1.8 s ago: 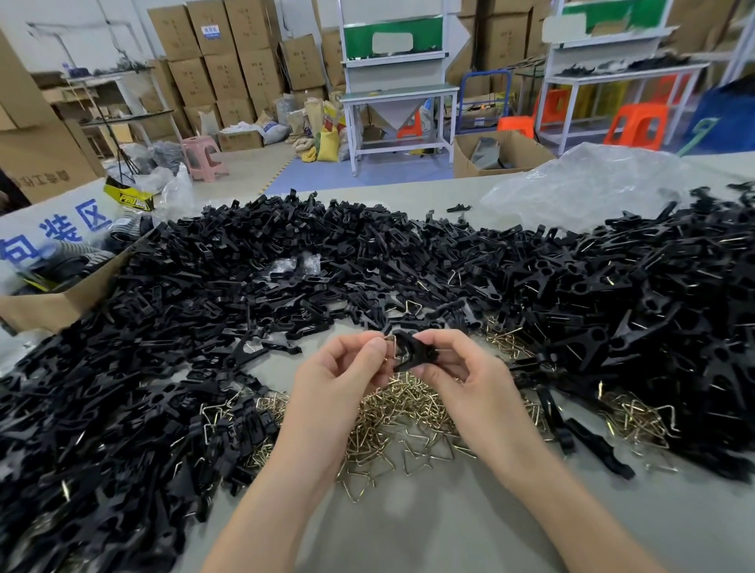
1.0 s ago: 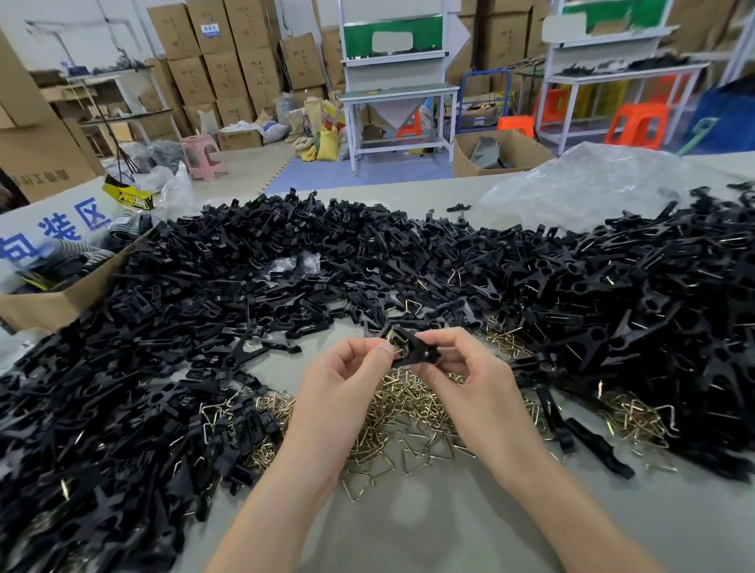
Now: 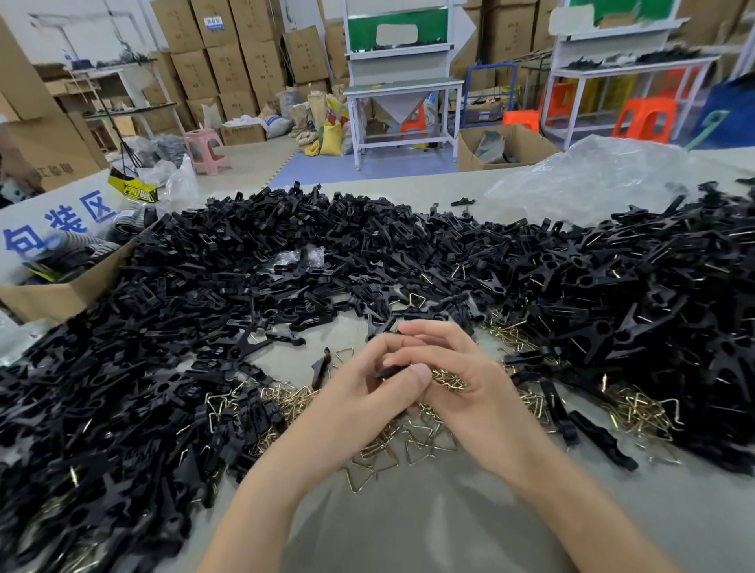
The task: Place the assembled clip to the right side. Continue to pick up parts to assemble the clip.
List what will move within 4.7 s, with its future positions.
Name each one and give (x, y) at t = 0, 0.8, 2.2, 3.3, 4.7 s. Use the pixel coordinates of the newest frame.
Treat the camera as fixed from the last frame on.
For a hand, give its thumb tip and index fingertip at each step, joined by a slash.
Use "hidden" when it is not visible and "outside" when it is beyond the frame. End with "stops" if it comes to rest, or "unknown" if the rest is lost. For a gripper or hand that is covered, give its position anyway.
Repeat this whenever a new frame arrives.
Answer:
black plastic clip half: hidden hidden (315, 290) (316, 269) (440, 331)
left hand: (427, 370)/(436, 356) (423, 362)/(437, 374) (326, 307)/(315, 273) (315, 278)/(332, 279) (392, 331)/(390, 335)
right hand: (404, 385)/(382, 361) (395, 405)/(379, 349) (457, 327)/(441, 307) (440, 330)/(427, 303) (422, 346)/(416, 323)

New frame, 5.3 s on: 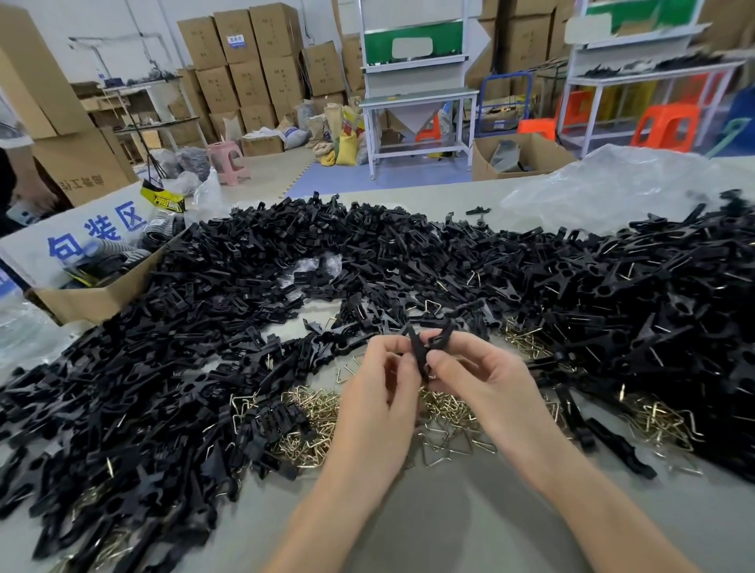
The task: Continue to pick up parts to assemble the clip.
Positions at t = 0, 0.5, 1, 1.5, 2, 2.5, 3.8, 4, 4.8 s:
black plastic clip half: (440, 340) (442, 340) (445, 341) (447, 337) (466, 324) (431, 354) (426, 369) (417, 377) (390, 381)
left hand: (413, 352)/(425, 352) (423, 357)/(421, 360) (424, 359)/(430, 351) (414, 363)/(417, 329) (422, 383)/(423, 385) (384, 350)/(399, 353) (414, 370)/(421, 381) (417, 376)/(430, 380) (432, 380)/(432, 389)
right hand: (427, 357)/(417, 331) (435, 349)/(423, 327) (435, 351)/(419, 332) (436, 351)/(423, 334) (450, 340)/(446, 327) (424, 373)/(424, 342) (428, 384)/(415, 356) (429, 387)/(407, 363) (394, 423)/(385, 353)

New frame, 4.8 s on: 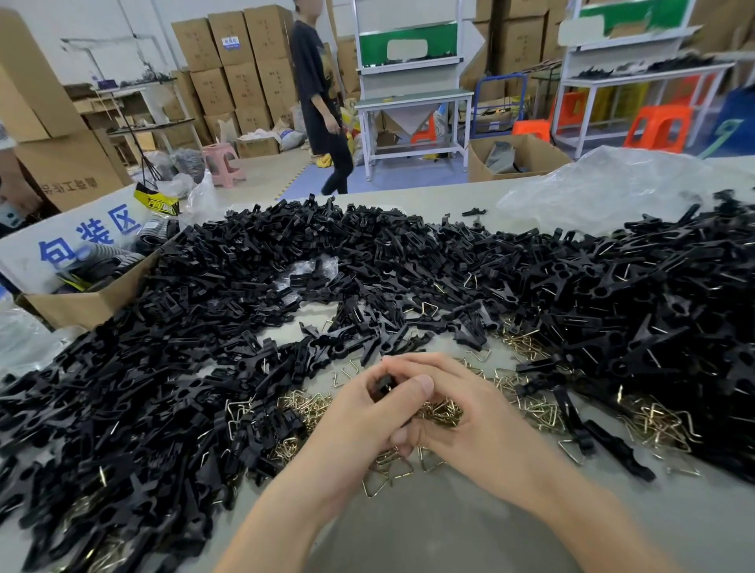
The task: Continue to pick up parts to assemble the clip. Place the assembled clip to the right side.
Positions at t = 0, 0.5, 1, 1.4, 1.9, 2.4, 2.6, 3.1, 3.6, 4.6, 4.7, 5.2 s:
black plastic clip half: (387, 385) (398, 397) hidden hidden hidden hidden hidden hidden hidden hidden hidden hidden
black plastic clip half: hidden hidden hidden hidden hidden hidden (431, 337) (460, 348) (440, 344) (439, 347) (439, 348) (443, 355)
black plastic clip half: hidden hidden hidden hidden hidden hidden hidden (384, 341) (404, 343) (421, 345) (422, 348) hidden
left hand: (429, 384)/(430, 394) (434, 385)/(443, 397) (426, 364)/(438, 344) (316, 317)/(325, 308) (297, 314)/(279, 307) (313, 265)/(316, 281) (415, 327)/(434, 323) (372, 332)/(401, 327) (415, 348)/(417, 323) (418, 355)/(434, 325) (422, 358)/(439, 327) (410, 349)/(417, 319)
right hand: (391, 428)/(382, 357) (396, 428)/(384, 376) (592, 279)/(567, 280) (495, 318)/(477, 304) (478, 328)/(461, 314) (469, 332)/(454, 315) (437, 342)/(419, 328) (460, 345)/(447, 332) (443, 358)/(425, 340) (435, 355)/(422, 333) (440, 356)/(422, 335) (444, 360)/(437, 331)

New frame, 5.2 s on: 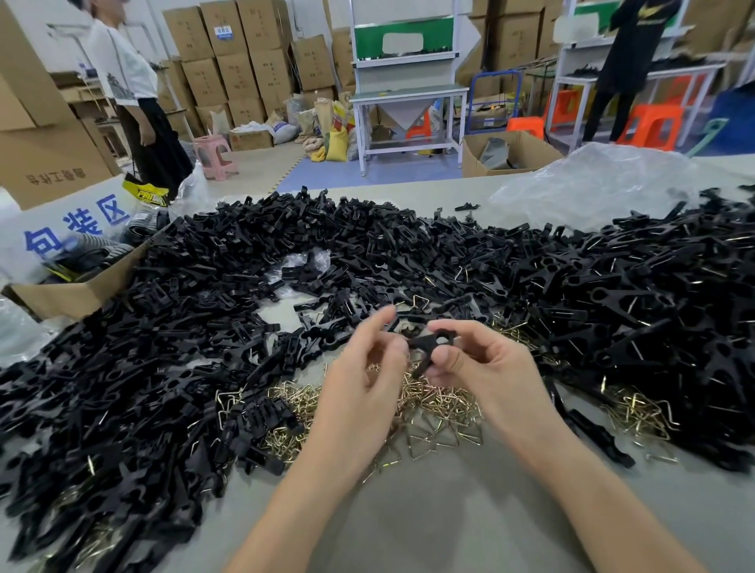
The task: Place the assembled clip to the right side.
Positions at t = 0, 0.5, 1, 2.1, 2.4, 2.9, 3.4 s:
black plastic clip half: (432, 345) (463, 321) (457, 324) (422, 348) (412, 358) (395, 364) (400, 372)
left hand: (399, 339)/(407, 310) (418, 382)/(413, 370) (392, 349)/(401, 337) (415, 349)/(413, 366) (436, 363)/(450, 376) (417, 340)/(422, 390) (408, 331)/(407, 394)
right hand: (432, 350)/(426, 322) (466, 325)/(466, 304) (458, 331)/(459, 310) (428, 366)/(426, 339) (426, 370)/(406, 350) (405, 372)/(378, 350) (400, 387)/(379, 356)

